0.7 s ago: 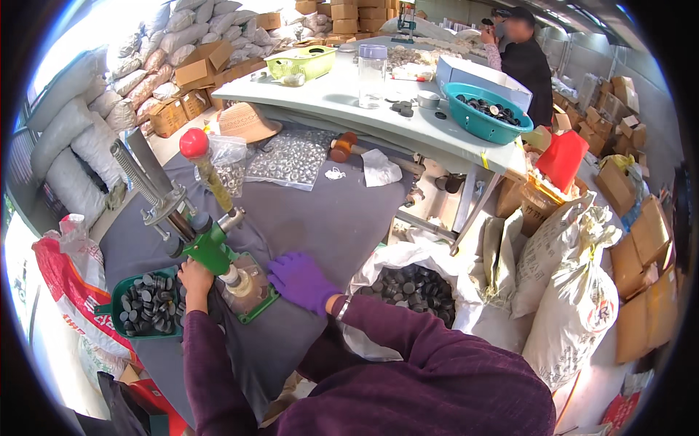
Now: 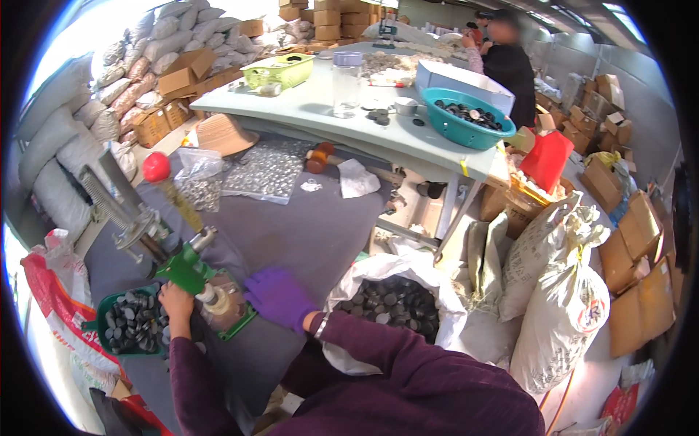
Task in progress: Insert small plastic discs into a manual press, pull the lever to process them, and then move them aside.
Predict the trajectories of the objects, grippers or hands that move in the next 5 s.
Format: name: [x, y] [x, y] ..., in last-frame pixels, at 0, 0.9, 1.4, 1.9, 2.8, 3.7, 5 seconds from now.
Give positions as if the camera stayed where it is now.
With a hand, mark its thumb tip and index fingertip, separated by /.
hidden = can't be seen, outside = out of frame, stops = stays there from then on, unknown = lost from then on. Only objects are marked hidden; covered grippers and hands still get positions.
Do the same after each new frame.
left hand: [187, 290]/[180, 282] [186, 292]/[178, 284] [187, 292]/[177, 282] [186, 291]/[177, 283] [184, 294]/[180, 287] [187, 298]/[185, 289] [167, 286]/[162, 287]

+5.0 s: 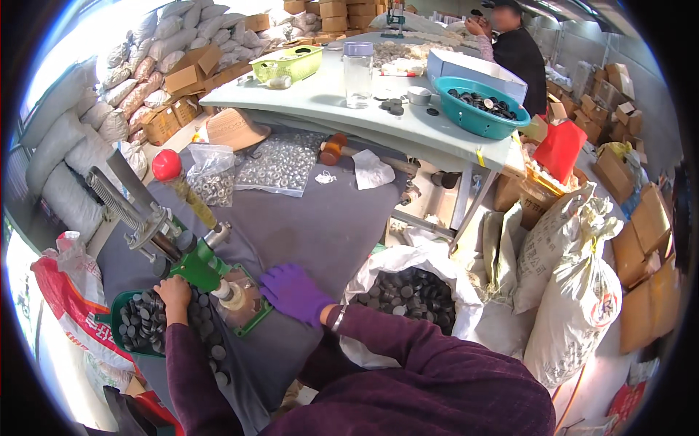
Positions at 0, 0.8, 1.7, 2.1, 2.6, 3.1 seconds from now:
green plastic scoop of dark discs: [143, 320] [143, 320] [143, 325] [134, 332] [146, 322] [128, 342]
left hand: [183, 281]/[178, 283] [178, 302]/[173, 293] [147, 349]/[151, 350] [145, 360]/[150, 365] [134, 347]/[129, 351] [158, 289]/[150, 287]

